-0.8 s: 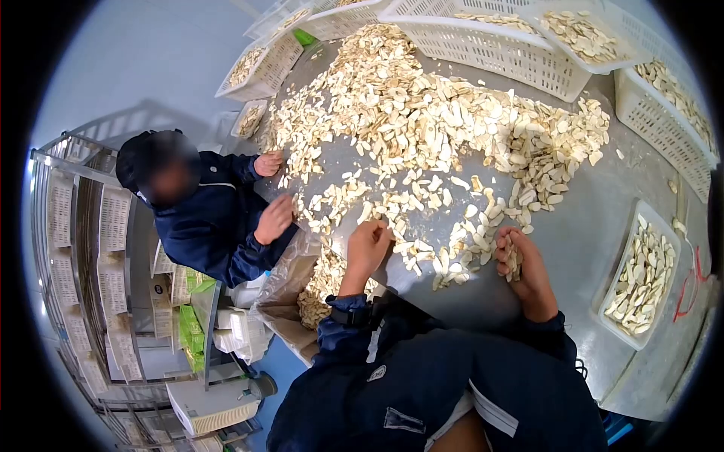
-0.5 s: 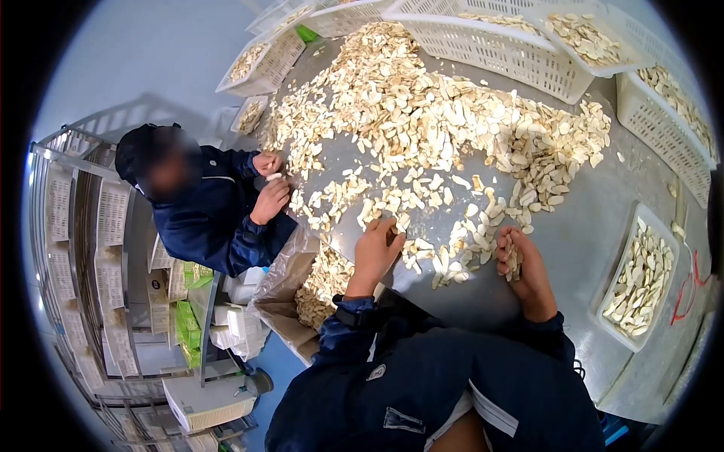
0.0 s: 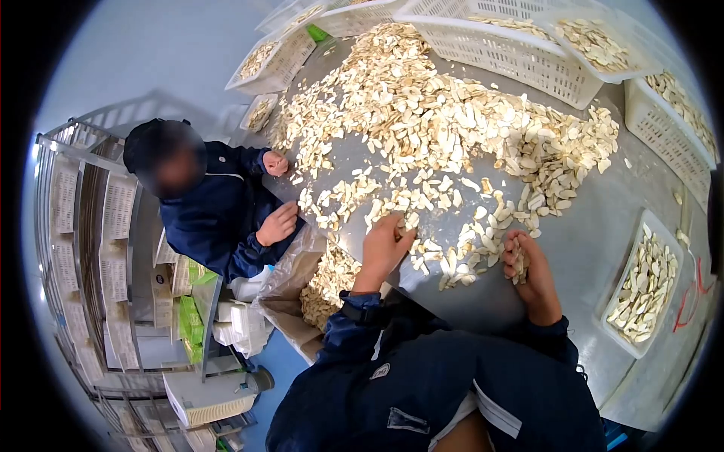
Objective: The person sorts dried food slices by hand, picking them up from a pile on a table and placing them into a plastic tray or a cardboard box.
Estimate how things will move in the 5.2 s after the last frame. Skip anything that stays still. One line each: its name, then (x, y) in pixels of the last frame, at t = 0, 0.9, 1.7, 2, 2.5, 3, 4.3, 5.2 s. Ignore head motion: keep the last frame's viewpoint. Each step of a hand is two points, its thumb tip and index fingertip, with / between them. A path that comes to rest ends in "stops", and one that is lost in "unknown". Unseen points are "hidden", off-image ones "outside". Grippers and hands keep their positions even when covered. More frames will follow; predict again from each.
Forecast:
handful of dried slices: (519, 262) (515, 264) (430, 271) (431, 268) (425, 267) (449, 293) (496, 291) (667, 320)
pale dried slice: hidden hidden (419, 246) (419, 240) (395, 237) (432, 270) hidden hidden
left hand: (411, 231)/(401, 220) (401, 223)/(406, 226) (416, 245)/(422, 229) (406, 235)/(414, 223) (378, 207)/(416, 205) (384, 233)/(424, 224) (445, 260)/(448, 251) (358, 286)/(364, 280)
right hand: (522, 235)/(511, 236) (519, 235)/(509, 236) (429, 254)/(429, 249) (424, 250)/(425, 245) (437, 237)/(415, 241) (467, 258)/(434, 261) (507, 266)/(490, 268) (684, 313)/(679, 298)

